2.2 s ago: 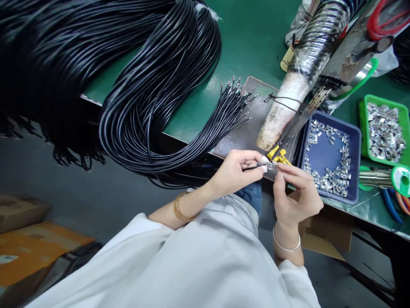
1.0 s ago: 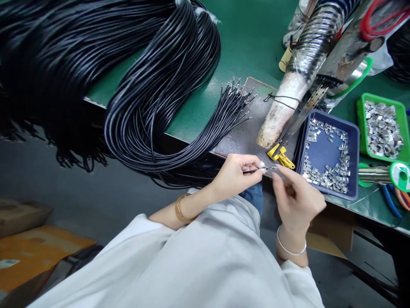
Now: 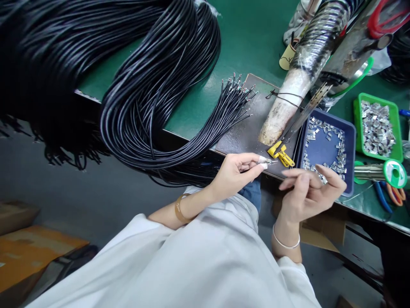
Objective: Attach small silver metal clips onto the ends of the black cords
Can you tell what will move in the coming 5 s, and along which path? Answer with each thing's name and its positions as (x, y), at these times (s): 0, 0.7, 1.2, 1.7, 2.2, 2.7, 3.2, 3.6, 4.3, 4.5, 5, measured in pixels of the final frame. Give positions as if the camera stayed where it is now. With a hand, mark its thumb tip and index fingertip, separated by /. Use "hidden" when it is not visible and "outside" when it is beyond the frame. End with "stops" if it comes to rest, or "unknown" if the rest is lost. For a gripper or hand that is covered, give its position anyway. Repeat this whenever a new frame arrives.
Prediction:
single black cord: (247, 168) (253, 159) (252, 159) (237, 173) hidden hidden hidden hidden hidden hidden hidden
single black cord: hidden hidden hidden hidden hidden (244, 134) (236, 123) (252, 165) (255, 165) (255, 166) (256, 170)
small silver metal clip: (270, 162) (274, 157) (272, 159) (255, 181) hidden hidden hidden hidden hidden hidden hidden
small silver metal clip: hidden hidden hidden hidden hidden hidden (324, 162) (289, 166) (274, 165) stops
thin silver solder wire: (307, 172) hidden hidden (327, 147) (331, 144) (334, 141) (331, 143) hidden hidden hidden hidden
left hand: (268, 168)/(269, 166) (272, 158)/(271, 160) (271, 160)/(269, 162) (250, 173)/(253, 168) (222, 141)/(219, 123) (233, 133)/(231, 123) (248, 126)/(248, 121) (266, 168)/(262, 170) (270, 168)/(269, 169) stops
right hand: (298, 174)/(309, 165) (275, 163)/(278, 164) (272, 166)/(276, 169) (322, 174)/(334, 174) (311, 162)/(318, 164) (316, 161)/(320, 164) (326, 160)/(331, 164) (291, 169)/(295, 171) (275, 168)/(276, 166) stops

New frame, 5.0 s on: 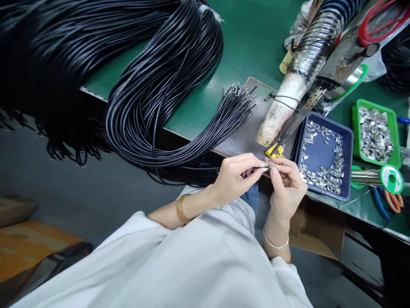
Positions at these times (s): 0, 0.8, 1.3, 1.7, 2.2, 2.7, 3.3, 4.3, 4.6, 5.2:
single black cord: (252, 170) (249, 160) (250, 161) (250, 161) (249, 161) (251, 157) (252, 155) stops
small silver metal clip: (269, 168) (267, 164) (269, 163) (269, 165) (269, 166) (268, 161) stops
left hand: (266, 171)/(267, 172) (270, 166)/(261, 164) (270, 164)/(262, 166) (270, 168)/(263, 169) (265, 168)/(261, 170) (268, 162)/(265, 164) (269, 158)/(269, 159) (269, 162)/(267, 160) stops
right hand: (271, 169)/(271, 169) (272, 175)/(275, 174) (274, 173)/(279, 174) (275, 171)/(279, 174) (279, 175)/(284, 176) (269, 168)/(272, 171) (270, 165)/(273, 167) stops

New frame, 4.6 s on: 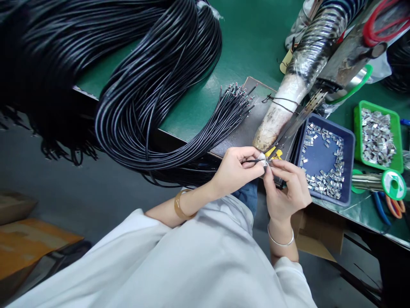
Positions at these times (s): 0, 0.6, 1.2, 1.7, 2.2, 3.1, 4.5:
single black cord: (251, 160) (252, 161) (250, 162) (250, 165) (246, 172) (248, 166) (242, 173)
small silver metal clip: (266, 163) (267, 162) (267, 164) (269, 167) (266, 168) (266, 165) (266, 173)
left hand: (266, 167)/(263, 166) (267, 165)/(264, 166) (266, 165)/(263, 165) (266, 169)/(263, 170) (263, 173)/(263, 175) (266, 167)/(263, 169) (260, 178)/(264, 176)
right hand: (267, 169)/(270, 170) (268, 168)/(271, 169) (268, 170)/(271, 175) (269, 173)/(273, 175) (270, 170)/(273, 171) (265, 171)/(267, 174) (294, 187)/(301, 181)

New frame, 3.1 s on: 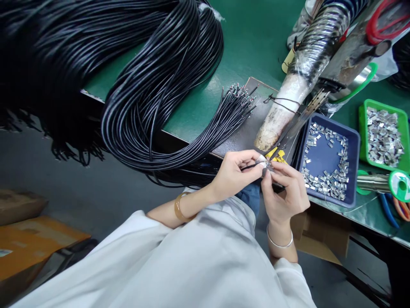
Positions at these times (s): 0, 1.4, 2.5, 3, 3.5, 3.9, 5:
single black cord: (250, 166) (244, 174) (249, 172) (250, 176) (248, 169) (250, 165) (230, 197)
small silver metal clip: (268, 165) (268, 173) (269, 173) (264, 175) (268, 169) (270, 164) hidden
thin silver solder wire: hidden (303, 163) hidden hidden (289, 175) (301, 170) (335, 157)
left hand: (268, 167)/(265, 169) (262, 178)/(266, 176) (267, 176)/(266, 178) (261, 178)/(268, 176) (265, 172)/(265, 175) (268, 165)/(267, 168) (240, 203)/(245, 195)
right hand: (267, 171)/(269, 175) (297, 188)/(304, 182) (277, 175)/(277, 173) (268, 178)/(267, 180) (289, 181)/(297, 176) (272, 170)/(275, 171) (329, 196)/(335, 189)

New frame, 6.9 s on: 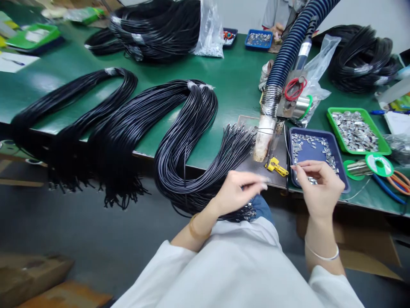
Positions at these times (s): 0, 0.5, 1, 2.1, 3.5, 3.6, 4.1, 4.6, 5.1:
single black cord: (253, 185) (249, 177) (254, 181) (258, 186) (259, 191) (260, 192) (259, 184) (259, 184) (255, 190)
small silver metal clip: (294, 168) (272, 174) (267, 177) (270, 184) hidden hidden hidden hidden (271, 188)
thin silver solder wire: (286, 152) hidden hidden hidden (282, 159) (283, 159) (284, 158) (286, 156) (281, 162)
left hand: (265, 183)/(269, 181) (260, 177)/(259, 179) (266, 182)/(265, 184) (267, 186)/(271, 187) (106, 69)/(100, 75) (151, 96)/(144, 95) (241, 175)/(244, 172) (74, 100)/(41, 93) (268, 197)/(270, 193)
right hand: (298, 168)/(301, 172) (277, 181)/(274, 180) (271, 181)/(269, 179) (271, 183)/(271, 185) (270, 193)/(271, 189) (270, 193)/(271, 190) (272, 193)/(272, 190) stops

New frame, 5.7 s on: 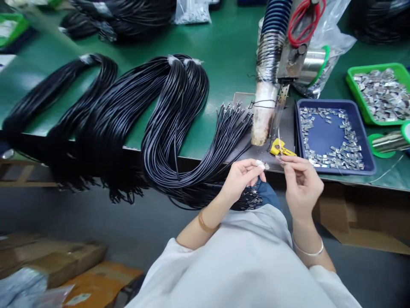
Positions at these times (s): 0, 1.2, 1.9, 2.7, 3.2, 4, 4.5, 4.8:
single black cord: (252, 167) (255, 160) (255, 156) (255, 157) (254, 162) (254, 161) (252, 159) (251, 163)
small silver metal clip: (266, 167) (271, 162) (270, 154) (270, 156) (269, 160) (271, 156) (269, 152) (267, 157)
thin silver solder wire: (279, 141) (293, 136) (289, 130) (289, 131) (292, 131) (294, 133) (288, 130) (289, 131)
left hand: (266, 167)/(263, 170) (269, 160)/(268, 162) (268, 154)/(267, 155) (269, 157)/(268, 158) (269, 162)/(266, 166) (270, 158)/(269, 159) (268, 155)/(271, 155) (266, 158)/(268, 158)
right hand: (285, 168)/(283, 167) (274, 168)/(274, 169) (274, 163)/(273, 161) (274, 164)/(274, 162) (276, 162)/(275, 161) (275, 165)/(273, 164) (273, 161)/(271, 159) (269, 165)/(270, 166)

